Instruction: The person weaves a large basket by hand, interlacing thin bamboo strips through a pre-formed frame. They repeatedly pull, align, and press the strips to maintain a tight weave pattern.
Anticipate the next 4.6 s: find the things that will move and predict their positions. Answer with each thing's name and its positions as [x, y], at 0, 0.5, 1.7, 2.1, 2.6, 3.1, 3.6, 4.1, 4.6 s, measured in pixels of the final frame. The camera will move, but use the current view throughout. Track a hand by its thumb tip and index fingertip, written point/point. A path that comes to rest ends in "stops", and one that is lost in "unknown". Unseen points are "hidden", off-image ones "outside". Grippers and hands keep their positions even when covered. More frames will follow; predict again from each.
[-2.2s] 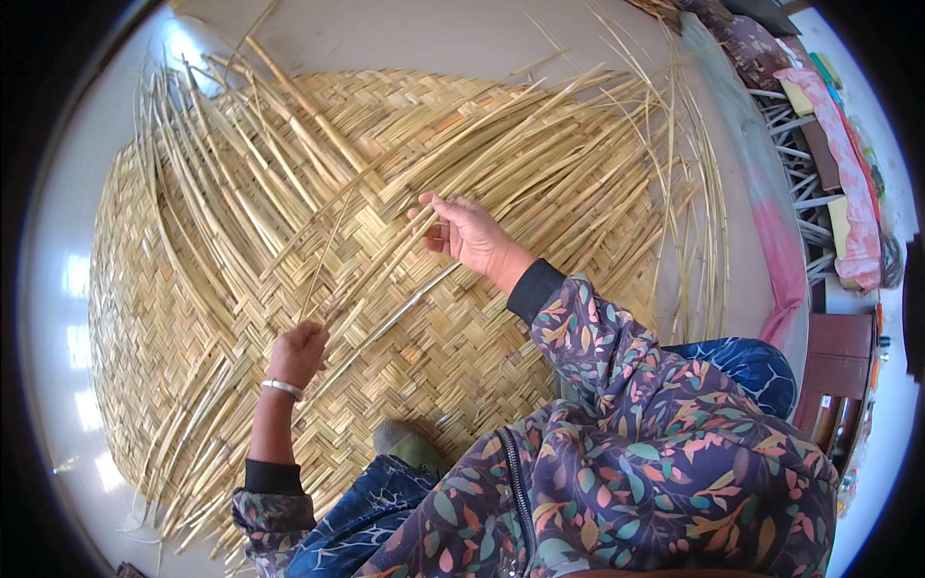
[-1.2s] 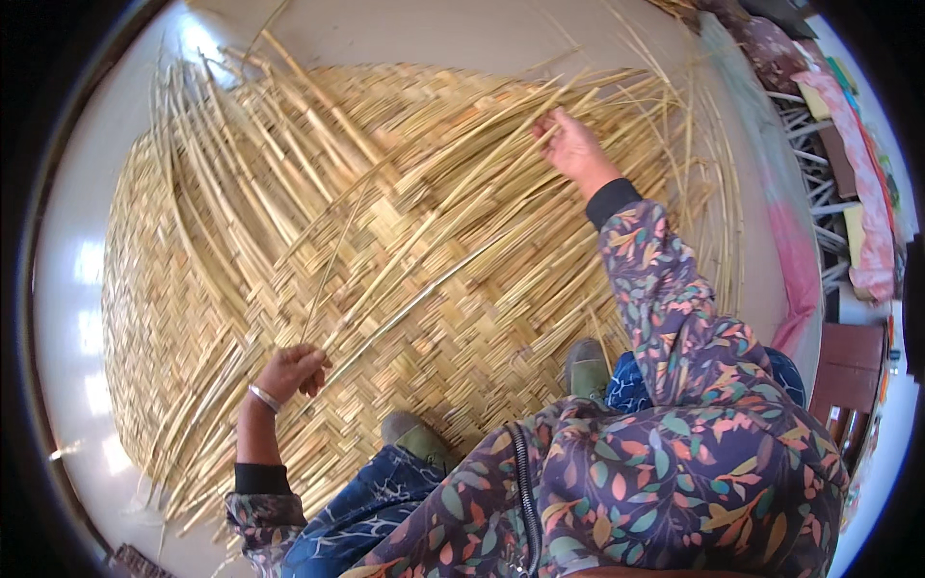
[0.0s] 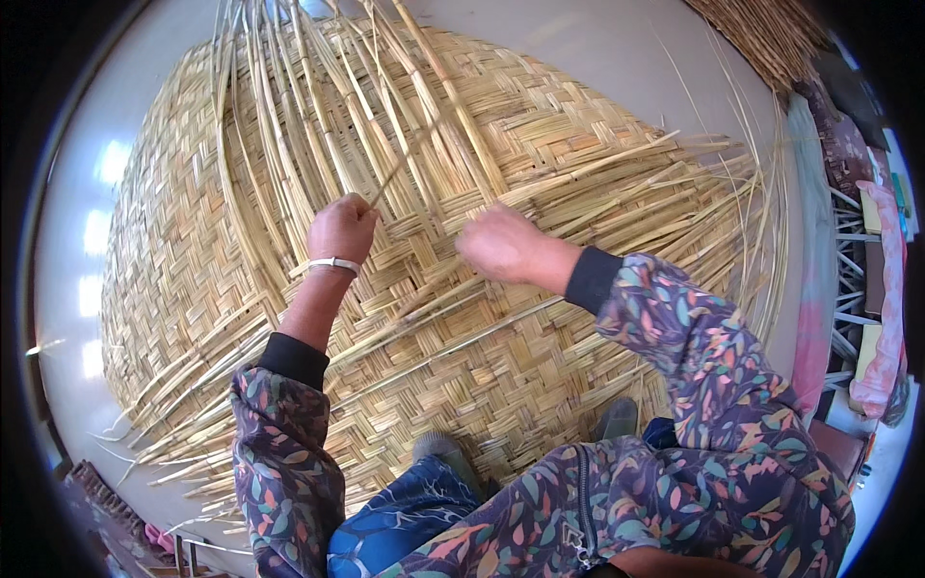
thin bamboo strip: [412, 149] [417, 144] [432, 150] [424, 124] [401, 143] [448, 146] [477, 175] [470, 170] [478, 188]
left hand: [375, 213]/[364, 214] [353, 202]/[355, 198] [361, 195]/[368, 184] [361, 195]/[369, 185] [370, 192]/[385, 188] [376, 197]/[385, 191] [335, 198]/[330, 189] [413, 240]/[396, 207] [407, 248]/[399, 216]
right hand: [480, 256]/[477, 253] [430, 144]/[429, 143] [428, 144]/[423, 140] [423, 94]/[401, 109] [382, 124]/[376, 133] [456, 124]/[454, 126] [477, 162]/[481, 167] [477, 157]/[483, 161] [481, 175]/[485, 179]

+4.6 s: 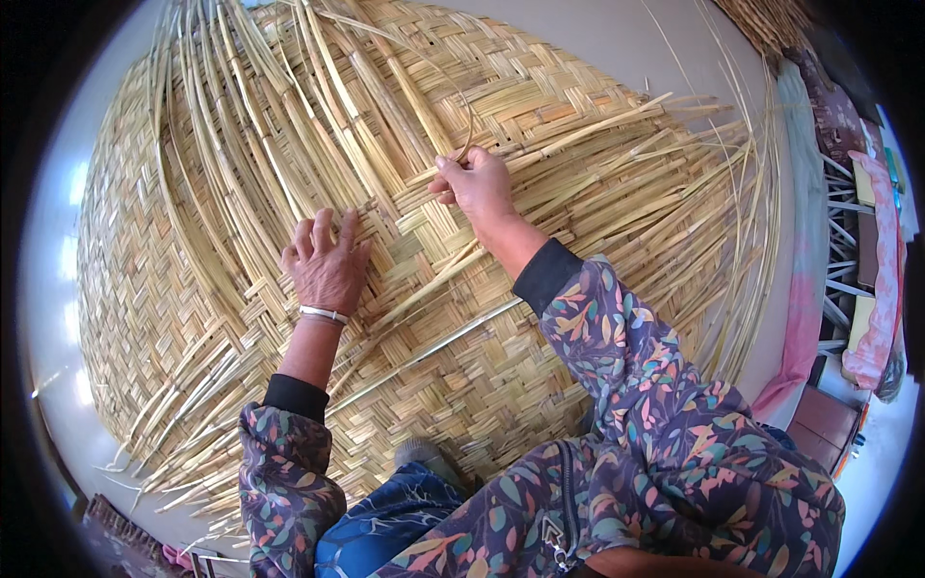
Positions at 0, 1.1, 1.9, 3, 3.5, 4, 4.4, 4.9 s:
long flat bamboo strip: [425, 292] [425, 292] [425, 292] [421, 274] [415, 269] [411, 270] [407, 284] [357, 320]
thin bamboo strip: [438, 172] [531, 131] [500, 152] [513, 157] hidden hidden hidden hidden
left hand: [365, 247]/[352, 214] [445, 171]/[442, 147] [434, 158]/[429, 152] [383, 319]/[377, 308] [396, 321]/[385, 311] [386, 321]/[382, 330] [381, 340]/[374, 353] [340, 352]/[342, 345]
right hand: [438, 160]/[443, 163] [624, 81]/[606, 87] [438, 112]/[428, 129] [466, 344]/[461, 355] [472, 295]/[465, 308] [458, 312]/[449, 323] [477, 269]/[463, 276] [450, 304]/[442, 329]

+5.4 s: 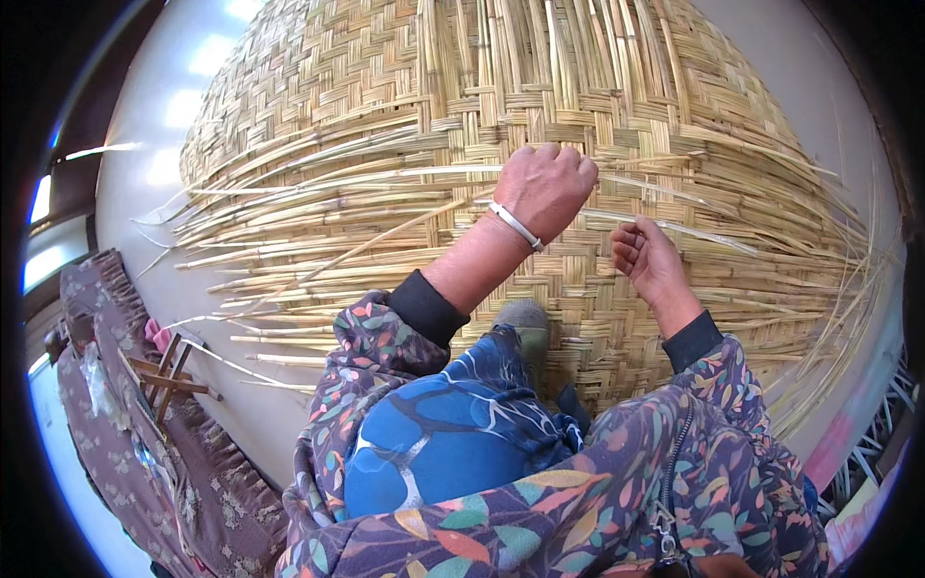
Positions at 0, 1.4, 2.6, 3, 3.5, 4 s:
long flat bamboo strip: [484, 198] [678, 176] [625, 165] [609, 136] [673, 80] [662, 41]
left hand: [573, 181]/[576, 174] [522, 184]/[513, 196] [537, 174]/[535, 176] [578, 137]/[581, 134] [594, 49]/[584, 24] [564, 26]/[552, 28]
right hand: [642, 217]/[625, 228] [658, 171]/[651, 181] [716, 175]/[710, 199] [643, 153]/[640, 147] [685, 88]/[681, 93] [672, 51]/[666, 53]

